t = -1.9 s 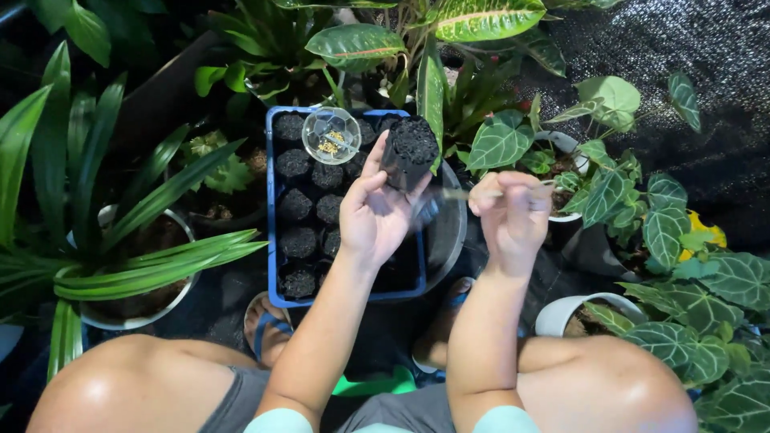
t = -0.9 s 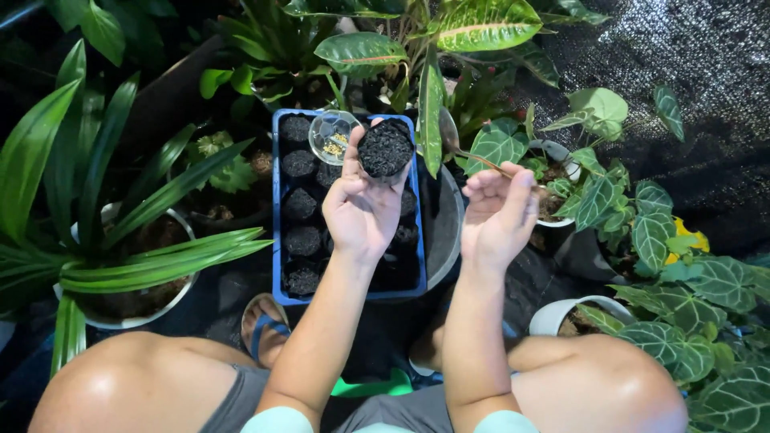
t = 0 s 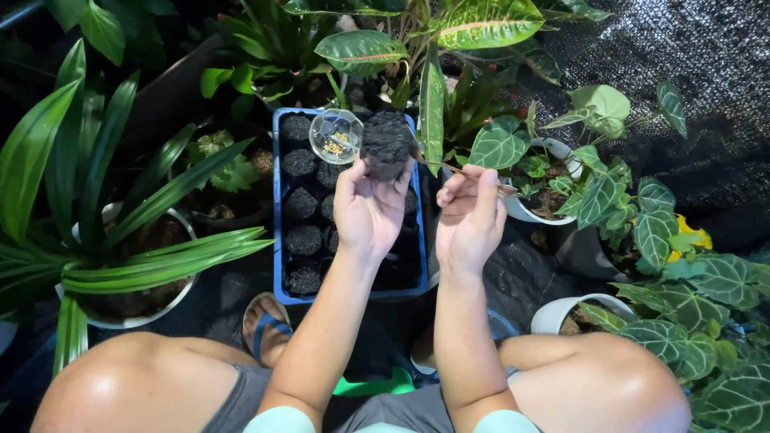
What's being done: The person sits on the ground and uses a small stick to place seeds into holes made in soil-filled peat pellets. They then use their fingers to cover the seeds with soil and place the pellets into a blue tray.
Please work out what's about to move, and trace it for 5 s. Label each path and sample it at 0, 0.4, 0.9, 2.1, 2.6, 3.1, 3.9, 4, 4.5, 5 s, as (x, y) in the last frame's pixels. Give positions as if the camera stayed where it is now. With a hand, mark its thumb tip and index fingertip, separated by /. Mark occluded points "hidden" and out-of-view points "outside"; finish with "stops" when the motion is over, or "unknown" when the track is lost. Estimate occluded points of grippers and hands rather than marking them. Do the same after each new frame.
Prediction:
left hand: (359, 163)/(368, 134) (361, 158)/(371, 154) (346, 157)/(350, 128) (371, 178)/(364, 131) (364, 170)/(368, 133) (366, 170)/(370, 137) (357, 160)/(361, 129) (359, 162)/(362, 135) (360, 154)/(377, 135) (366, 163)/(376, 133)
right hand: (498, 174)/(469, 168) (507, 175)/(481, 164) (495, 180)/(469, 169) (493, 184)/(461, 178) (501, 190)/(467, 180) (509, 195)/(476, 182) (492, 186)/(456, 179) (497, 186)/(464, 176) (497, 183)/(464, 176) (504, 184)/(468, 175)

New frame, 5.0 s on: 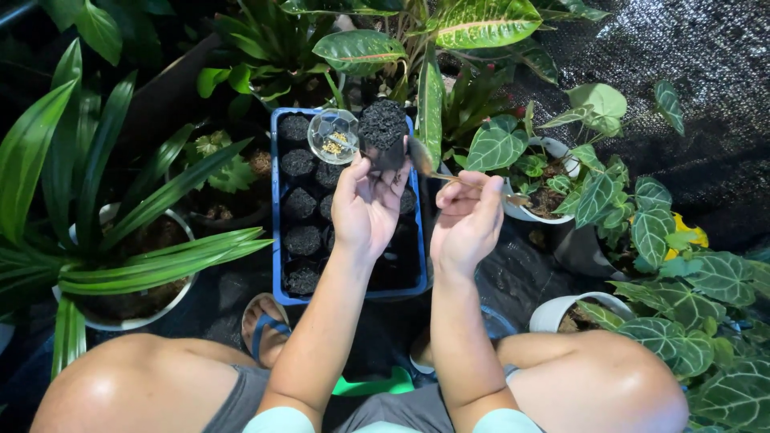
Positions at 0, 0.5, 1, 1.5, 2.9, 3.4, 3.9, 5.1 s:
left hand: (364, 162)/(374, 132) (357, 155)/(380, 141) (358, 152)/(380, 148) (363, 157)/(371, 128) (359, 162)/(365, 131) (357, 157)/(373, 134) (352, 153)/(377, 134) (354, 149)/(380, 135)

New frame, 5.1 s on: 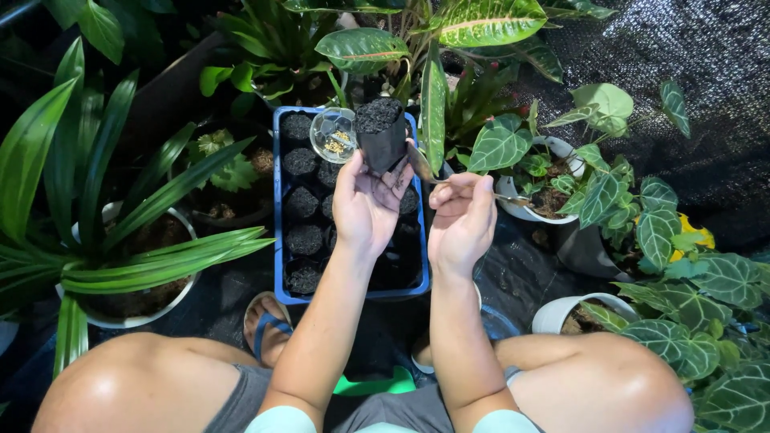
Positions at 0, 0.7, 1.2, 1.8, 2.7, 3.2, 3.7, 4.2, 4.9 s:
small black soil-filled seedling bag: (381, 133) (385, 135) (386, 135) (381, 134) (384, 134) (390, 137) (389, 143) (386, 149) (390, 159)
left hand: (354, 148)/(381, 134) (354, 149)/(384, 137) (354, 149)/(385, 139) (349, 143)/(384, 133) (353, 148)/(384, 139) (354, 147)/(390, 141) (349, 144)/(385, 157) (345, 137)/(381, 158) (355, 140)/(393, 149)
right hand: (493, 181)/(455, 179) (492, 181)/(457, 178) (485, 179)/(455, 176) (466, 172)/(465, 153) (486, 179)/(450, 170) (495, 188)/(458, 174) (502, 184)/(466, 173) (502, 182)/(459, 176) (501, 178)/(458, 174)

